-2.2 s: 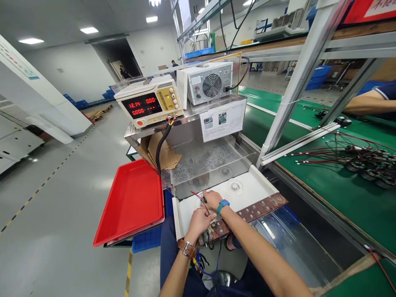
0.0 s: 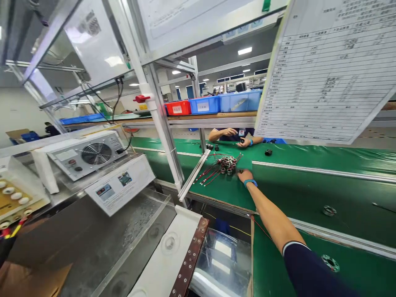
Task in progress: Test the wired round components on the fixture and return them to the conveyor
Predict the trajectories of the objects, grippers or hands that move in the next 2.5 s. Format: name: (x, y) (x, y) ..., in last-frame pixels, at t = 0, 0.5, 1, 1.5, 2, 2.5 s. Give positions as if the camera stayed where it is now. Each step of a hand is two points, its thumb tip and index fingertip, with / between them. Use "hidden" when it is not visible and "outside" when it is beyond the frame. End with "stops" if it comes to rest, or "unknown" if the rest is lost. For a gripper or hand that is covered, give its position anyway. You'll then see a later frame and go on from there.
round component with red wire: (239, 172) (229, 170) hidden hidden hidden hidden
round component with red wire: (329, 211) (316, 209) (195, 252) outside outside outside
right hand: (238, 174)/(240, 171) (312, 206)/(315, 205) (197, 260)/(200, 246) outside outside outside

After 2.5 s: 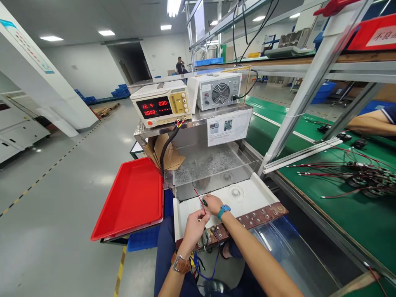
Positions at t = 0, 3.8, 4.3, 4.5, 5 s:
round component with red wire: (205, 202) outside hidden hidden hidden
round component with red wire: hidden hidden outside outside (214, 198)
right hand: (203, 206)/(204, 202) (376, 179)/outside outside outside (210, 202)/(212, 196)

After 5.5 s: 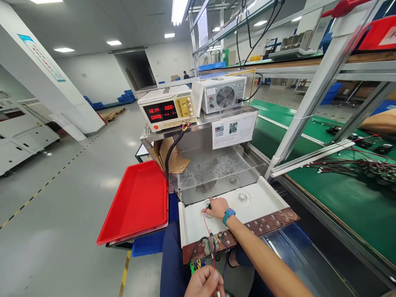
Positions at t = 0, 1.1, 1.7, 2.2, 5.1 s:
right hand: (202, 209)/(211, 204) (207, 210)/(210, 203) (207, 210)/(210, 203) (207, 210)/(210, 204) (393, 287)/(395, 279)

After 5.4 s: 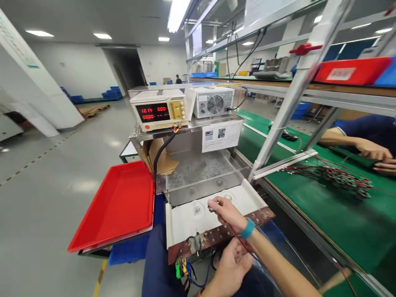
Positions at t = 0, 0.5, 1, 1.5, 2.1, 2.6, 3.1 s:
round component with red wire: (212, 207) (197, 206) stops
right hand: (209, 202)/(212, 208) (194, 202)/(200, 207) (199, 201)/(201, 205) (195, 212)/(194, 206) (198, 211)/(193, 209) stops

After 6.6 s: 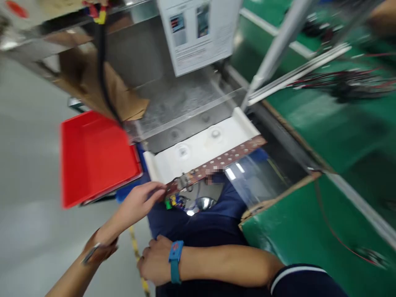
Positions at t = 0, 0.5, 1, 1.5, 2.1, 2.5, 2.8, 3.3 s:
round component with red wire: hidden (392, 191) outside (290, 185) (176, 147) (174, 150) (176, 151) (178, 150)
right hand: (144, 275)/(148, 268) outside (392, 180)/(389, 182) (294, 188)/(289, 164) (174, 153)/(178, 147) (175, 156)/(179, 148) stops

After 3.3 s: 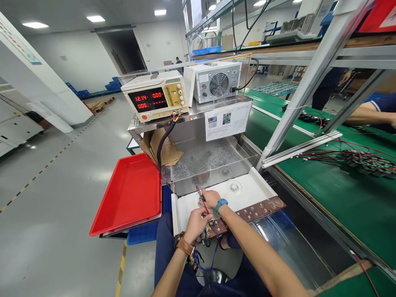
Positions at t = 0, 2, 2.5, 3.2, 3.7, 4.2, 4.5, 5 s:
round component with red wire: (203, 197) (389, 186) hidden hidden hidden hidden hidden hidden
round component with red wire: hidden hidden outside (309, 265) (196, 198) (199, 198) (201, 199) (202, 198)
right hand: (200, 202)/(203, 194) (386, 192)/outside outside (286, 261)/(274, 238) (198, 200)/(198, 195) (194, 200)/(202, 196) (200, 201)/(203, 196) (200, 201)/(202, 195)

